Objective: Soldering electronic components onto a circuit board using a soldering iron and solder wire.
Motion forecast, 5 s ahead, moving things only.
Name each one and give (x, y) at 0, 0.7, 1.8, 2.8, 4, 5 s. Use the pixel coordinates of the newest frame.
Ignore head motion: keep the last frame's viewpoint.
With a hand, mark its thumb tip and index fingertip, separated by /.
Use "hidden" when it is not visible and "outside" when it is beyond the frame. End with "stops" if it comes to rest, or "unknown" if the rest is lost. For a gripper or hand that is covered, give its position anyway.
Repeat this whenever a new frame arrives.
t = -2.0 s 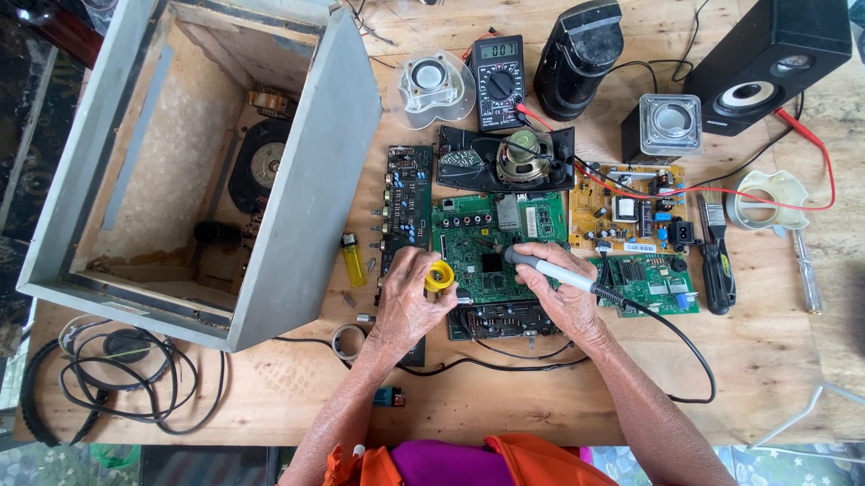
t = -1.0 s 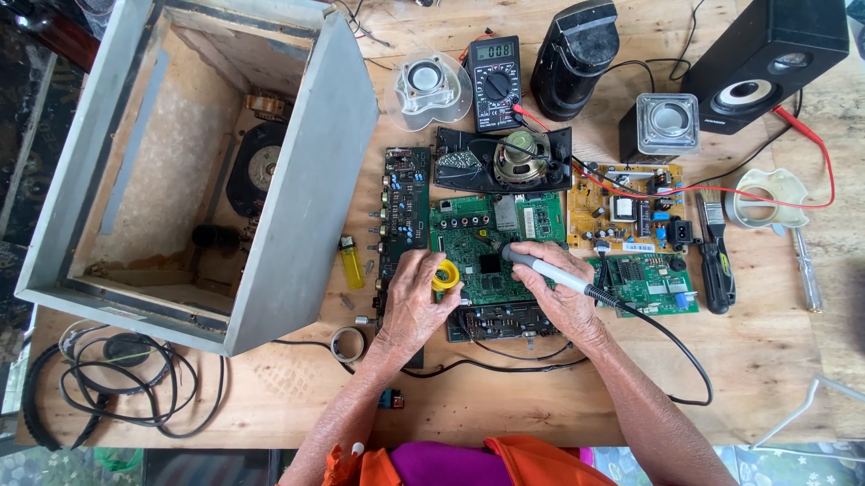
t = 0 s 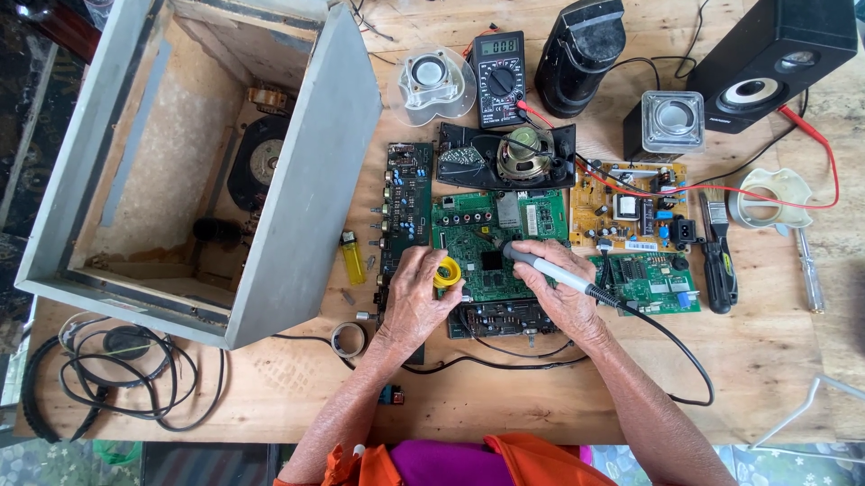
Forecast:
white and grey soldering iron: (550, 270) (551, 282) (549, 282) (563, 285) (581, 277) (581, 278)
right hand: (521, 258)/(517, 243) (519, 263)/(517, 254) (517, 266)/(516, 253) (528, 265)/(523, 255) (555, 257)/(548, 252) (551, 257)/(546, 254)

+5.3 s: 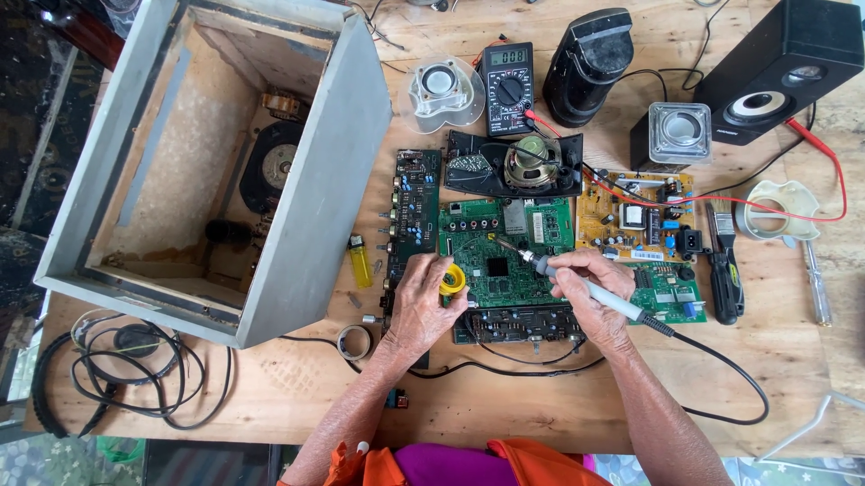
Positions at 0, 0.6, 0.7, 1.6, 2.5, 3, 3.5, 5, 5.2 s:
white and grey soldering iron: (585, 285) (586, 286) (583, 287) (578, 295) (577, 293) (575, 293) (575, 291) (597, 277) (639, 189)
right hand: (556, 267)/(551, 266) (558, 267)/(551, 266) (556, 269)/(549, 268) (552, 276)/(546, 277) (552, 274)/(544, 275) (548, 275)/(542, 275) (549, 274)/(542, 275) (570, 257)/(561, 254) (625, 152)/(599, 140)

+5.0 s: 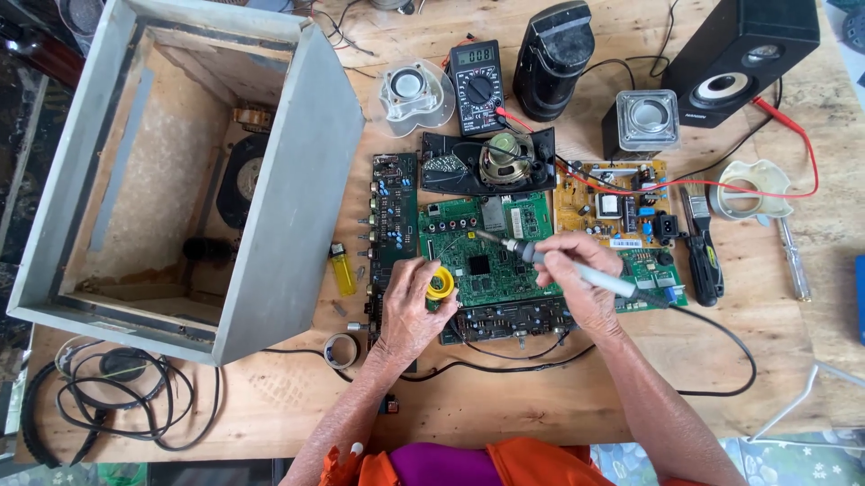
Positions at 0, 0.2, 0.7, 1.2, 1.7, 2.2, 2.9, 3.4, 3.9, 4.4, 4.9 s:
white and grey soldering iron: (573, 269) (602, 180) (588, 62) (563, 28) outside (587, 89) (553, 262) (539, 267) (542, 268) (545, 269) (547, 275)
left hand: (451, 289)/(439, 266) (446, 286)/(433, 262) (453, 283)/(434, 263) (449, 283)/(431, 262) (448, 284)/(430, 263) (446, 281)/(428, 262) (445, 286)/(429, 263) (440, 290)/(426, 269) stops
right hand: (546, 251)/(537, 249) (585, 144)/(561, 133) (578, 22)/(564, 20) outside outside (550, 58)/(528, 35) (521, 258)/(517, 244) (505, 258)/(501, 248) (512, 264)/(510, 252) stops

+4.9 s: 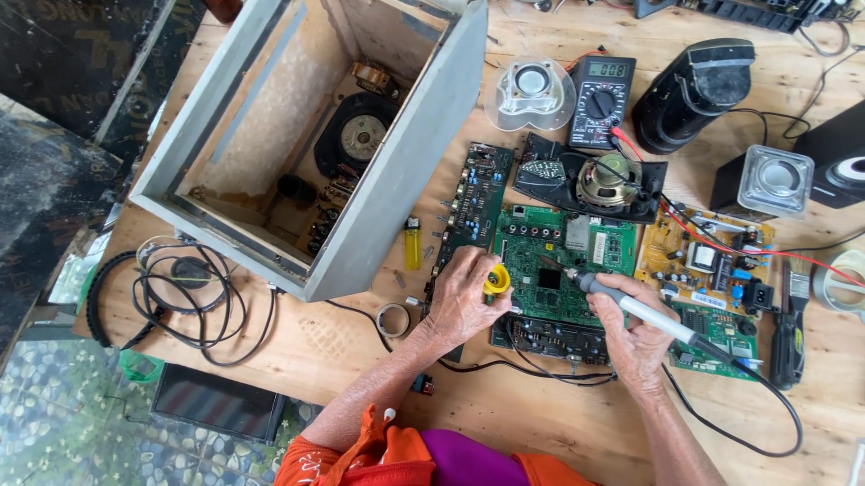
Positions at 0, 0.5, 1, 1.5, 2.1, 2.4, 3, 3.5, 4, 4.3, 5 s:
white and grey soldering iron: (632, 305) (643, 306) (644, 308) (643, 307) (645, 308) (644, 308) (644, 309) (647, 309) (649, 306) (645, 305) (662, 305)
yellow solder wire dispenser: (495, 278) (497, 278) (499, 281) (509, 290) (508, 291) (510, 292) (511, 293) (505, 288) (513, 288) (519, 285) (519, 295)
left hand: (503, 287)/(497, 263) (505, 288)/(501, 263) (507, 290)/(502, 265) (517, 298)/(517, 271) (516, 302)/(516, 275) (519, 303)/(519, 276) (519, 303)/(519, 277) (513, 298)/(513, 271) (520, 298)/(522, 272) (523, 293)/(527, 267) (523, 304)/(528, 276)
right hand: (598, 291)/(598, 277) (610, 291)/(612, 279) (615, 291)/(616, 278) (614, 289)/(615, 278) (615, 288)/(616, 277) (617, 288)/(617, 278) (614, 289)/(615, 278) (618, 289)/(619, 279) (618, 289)/(621, 276) (615, 290)/(617, 276) (631, 289)/(629, 277)

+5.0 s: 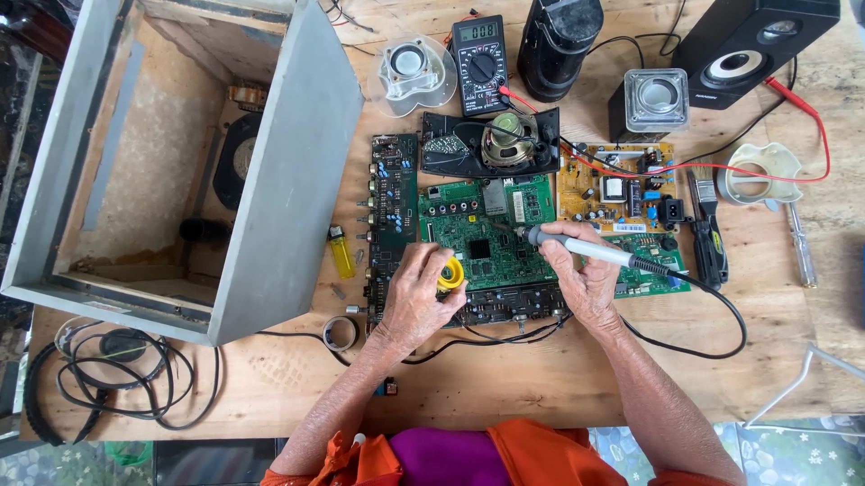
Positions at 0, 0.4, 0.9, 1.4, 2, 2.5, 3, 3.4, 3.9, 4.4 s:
white and grey soldering iron: (578, 246) (592, 243) (591, 244) (570, 257) (568, 260) (569, 260) (572, 257) (591, 255) (582, 257) (582, 258)
yellow solder wire dispenser: (450, 274) (460, 278) (460, 279) (467, 282) (468, 283) (468, 283) (469, 282) (473, 292) stops
left hand: (458, 280)/(451, 253) (469, 285)/(465, 258) (467, 285)/(465, 258) (473, 290)/(469, 262) (473, 289)/(469, 262) (475, 289)/(471, 262) (475, 289)/(471, 262) (479, 296)/(477, 269) stops
right hand: (547, 238)/(543, 228) (565, 232)/(560, 227) (561, 231)/(555, 230) (540, 243)/(539, 237) (535, 247)/(536, 240) (535, 245)/(537, 240) (541, 244)/(540, 238) (554, 240)/(550, 242) stops

